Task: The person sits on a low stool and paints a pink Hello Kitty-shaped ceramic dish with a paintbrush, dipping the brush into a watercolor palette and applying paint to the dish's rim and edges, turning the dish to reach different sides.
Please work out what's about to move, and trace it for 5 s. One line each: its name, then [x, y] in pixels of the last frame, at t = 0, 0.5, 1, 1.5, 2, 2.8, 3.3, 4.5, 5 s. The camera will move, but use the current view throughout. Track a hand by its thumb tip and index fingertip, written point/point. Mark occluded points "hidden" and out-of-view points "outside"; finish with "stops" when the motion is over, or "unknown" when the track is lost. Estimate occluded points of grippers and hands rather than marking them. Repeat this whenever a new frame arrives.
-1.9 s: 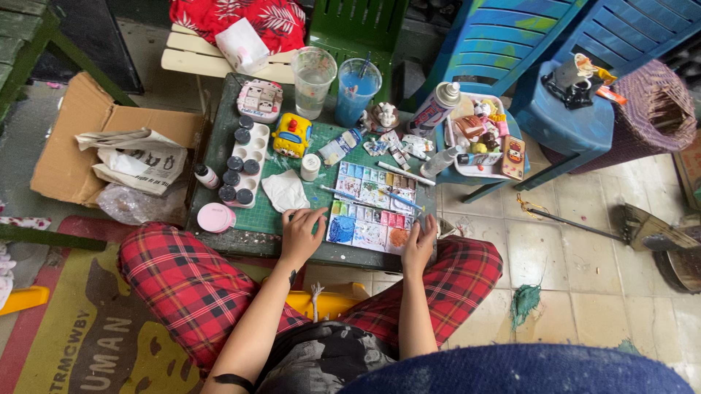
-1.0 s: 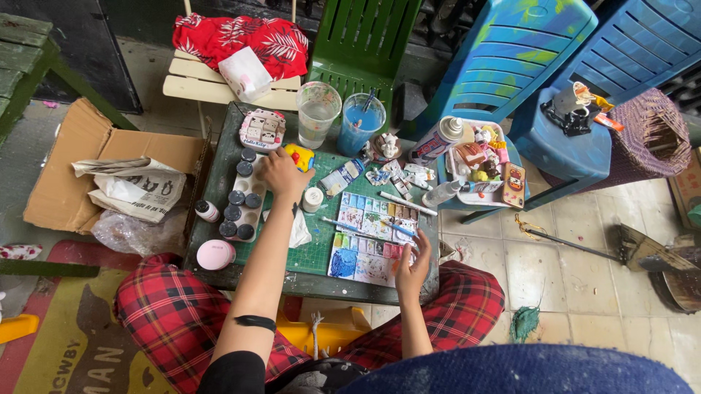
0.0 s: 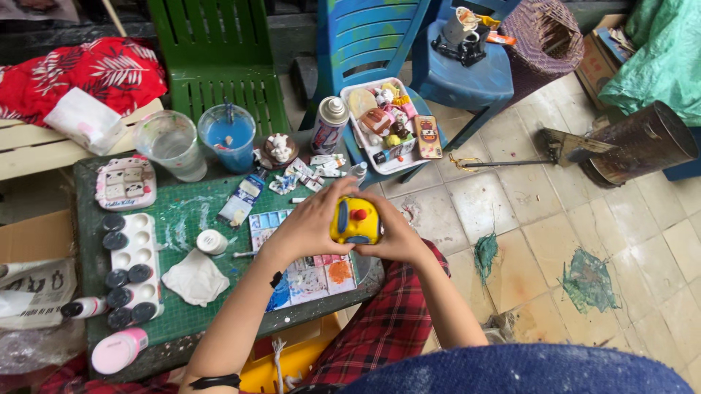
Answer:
yellow toy car: [356, 220] [410, 105] [397, 104] stops
pink Hello Kitty ceramic dish: [126, 183] [126, 183] [126, 183] [126, 183] [132, 175] [152, 285] [216, 307] [228, 307] [223, 305]
left hand: [355, 251]/[354, 178] [335, 191]/[321, 162] [319, 203]/[305, 174] [160, 223]/[125, 203] [185, 185]/[93, 161] [208, 279]/[113, 274] [250, 301]/[193, 303] [264, 310]/[190, 298] [250, 318]/[185, 292]
right hand: [358, 248]/[360, 192] [389, 107]/[425, 94] [384, 119]/[422, 88] [388, 186]/[390, 180] [319, 257]/[319, 244] [268, 297]/[262, 283] [262, 299]/[253, 277] [278, 305]/[272, 278] [278, 309]/[272, 288]

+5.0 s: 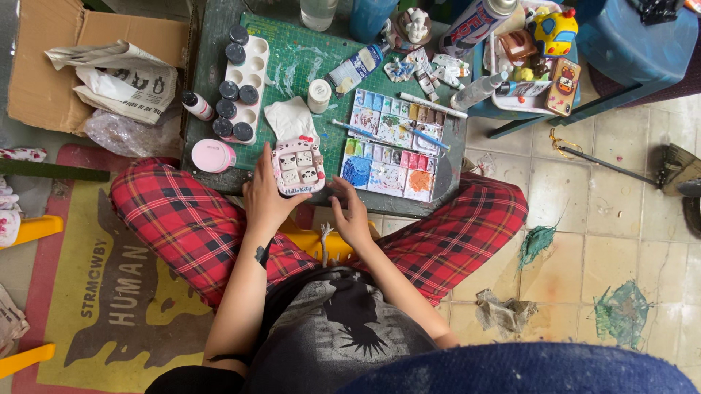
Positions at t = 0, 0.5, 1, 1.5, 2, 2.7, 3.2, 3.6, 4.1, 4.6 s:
left hand: [308, 195]/[264, 143] [286, 167]/[270, 144] [285, 132]/[281, 117] [284, 133]/[278, 117] [283, 133]/[279, 119] [281, 131]/[277, 117] [282, 130]/[278, 117] [281, 132]/[278, 122] [288, 136]/[278, 111] [290, 135]/[287, 126]
right hand: [333, 199]/[336, 177] [360, 156]/[361, 158] [382, 15]/outside outside outside outside outside outside outside outside

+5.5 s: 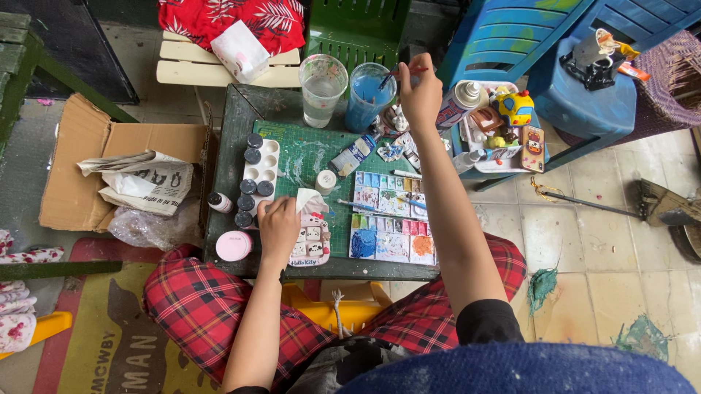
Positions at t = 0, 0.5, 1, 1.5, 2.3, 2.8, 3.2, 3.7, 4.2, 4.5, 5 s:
red-handled paintbrush: [410, 71] [420, 141] [357, 214] [388, 204] [362, 227] [432, 133] [383, 82] [403, 72] [400, 78] [406, 75] [407, 80]
crumpled white tissue: [310, 201] [298, 198] [308, 215] [307, 211] [326, 216] [285, 200] [286, 197] [291, 198] stops
left hand: [297, 210]/[294, 204] [288, 204]/[290, 198] [280, 212]/[301, 206] [291, 216]/[294, 210] [314, 223]/[313, 214] [274, 211]/[272, 200] [277, 209]/[273, 193] [283, 208]/[280, 194] [284, 209]/[282, 197] [285, 209]/[283, 197] [288, 209]/[287, 201]
right hand: [408, 59]/[417, 64] [431, 131]/[418, 133] [364, 210]/[358, 212] [396, 195]/[387, 201] [370, 226]/[366, 229] [430, 127]/[430, 132] [383, 73]/[397, 75] [405, 60]/[416, 69] [401, 80]/[406, 77] [394, 72]/[409, 77] [400, 77]/[415, 83]

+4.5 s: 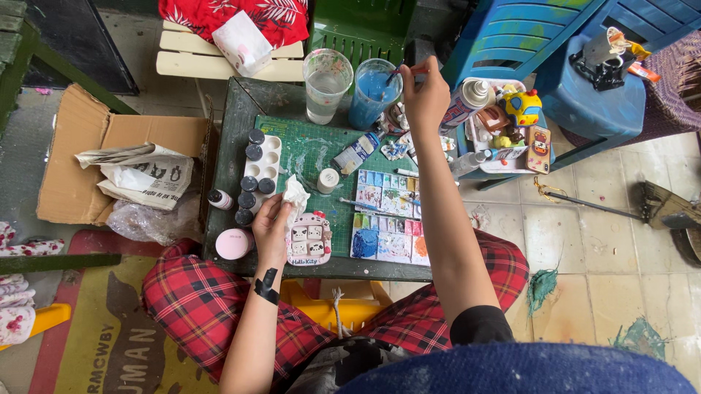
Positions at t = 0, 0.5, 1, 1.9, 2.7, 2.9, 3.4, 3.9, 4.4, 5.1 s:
pink Hello Kitty ceramic dish: [309, 238] [309, 238] [309, 238] [309, 238] [309, 238] [309, 238] [309, 238] [309, 238] [313, 236] [334, 270]
red-handled paintbrush: [412, 71] [413, 76] [419, 92] [354, 203] [446, 226] [440, 228] [427, 233] [427, 242] [424, 251] [447, 258]
crumpled white tissue: [296, 196] [297, 197] [289, 194] [306, 210] [334, 136] [346, 121] stops
left hand: [286, 206]/[284, 193] [289, 206]/[288, 197] [285, 205]/[281, 194] [297, 208]/[300, 198] [330, 130]/[320, 128] [342, 125]/[339, 119] [287, 197]/[284, 189] [279, 238]/[266, 233] [292, 227]/[283, 228] [290, 260]/[313, 247]
right hand: [400, 68]/[415, 74] [405, 73]/[421, 80] [425, 90]/[431, 90] [358, 200]/[358, 200] [461, 229]/[458, 230] [454, 232]/[450, 233] [451, 233]/[444, 234] [430, 240]/[430, 241] [421, 250]/[420, 245] [441, 256]/[439, 254]

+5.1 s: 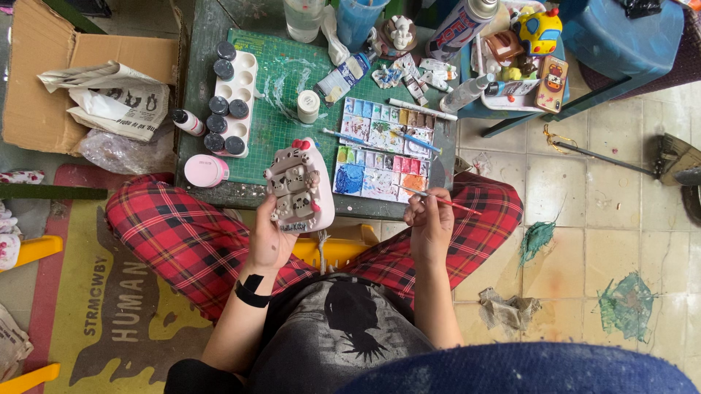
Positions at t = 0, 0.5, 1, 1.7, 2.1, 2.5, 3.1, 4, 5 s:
pink Hello Kitty ceramic dish: [299, 188] [295, 188] [278, 187] [277, 188] [279, 187] [282, 189] [283, 190] [260, 180] [269, 182]
red-handled paintbrush: [438, 199] [443, 181] [438, 178] [438, 180] [440, 183] [439, 182] [440, 181] [457, 77] [447, 196]
left hand: [271, 194]/[296, 182] [260, 197]/[284, 184] [237, 200]/[258, 181] [235, 202]/[255, 182] [235, 202]/[256, 181] [239, 201]/[260, 182] [239, 202]/[260, 183] [230, 197]/[249, 179] [227, 202]/[248, 182]
right hand: [432, 197]/[430, 195] [433, 176]/[438, 177] [421, 172]/[426, 171] [426, 174]/[430, 174] [425, 175]/[429, 174] [425, 174]/[428, 173] [424, 173]/[428, 172] [439, 62]/[441, 61] [427, 186]/[432, 183]

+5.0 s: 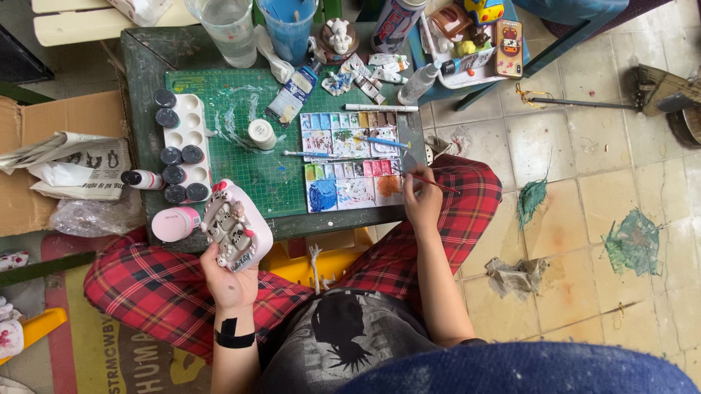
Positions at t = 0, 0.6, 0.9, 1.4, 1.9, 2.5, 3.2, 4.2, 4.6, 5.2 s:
pink Hello Kitty ceramic dish: [235, 225] [238, 227] [241, 225] [279, 219] [284, 222] [308, 232] [313, 237] [313, 242] stops
red-handled paintbrush: [429, 183] [418, 170] [425, 163] [433, 176] [431, 189] [388, 221] [444, 262] [440, 276] stops
left hand: [209, 243]/[226, 217] [212, 245]/[228, 218] [215, 243]/[231, 217] [252, 234]/[273, 214] [258, 236]/[280, 219] [281, 242]/[308, 227] [290, 255]/[306, 230] [292, 263]/[306, 236] stops
right hand: [408, 177]/[412, 173] [403, 166]/[405, 164] [406, 158]/[409, 161] [420, 169]/[416, 165] [411, 190]/[406, 188] [368, 228]/[365, 227] [385, 259]/[388, 247] [385, 266]/[388, 254] stops

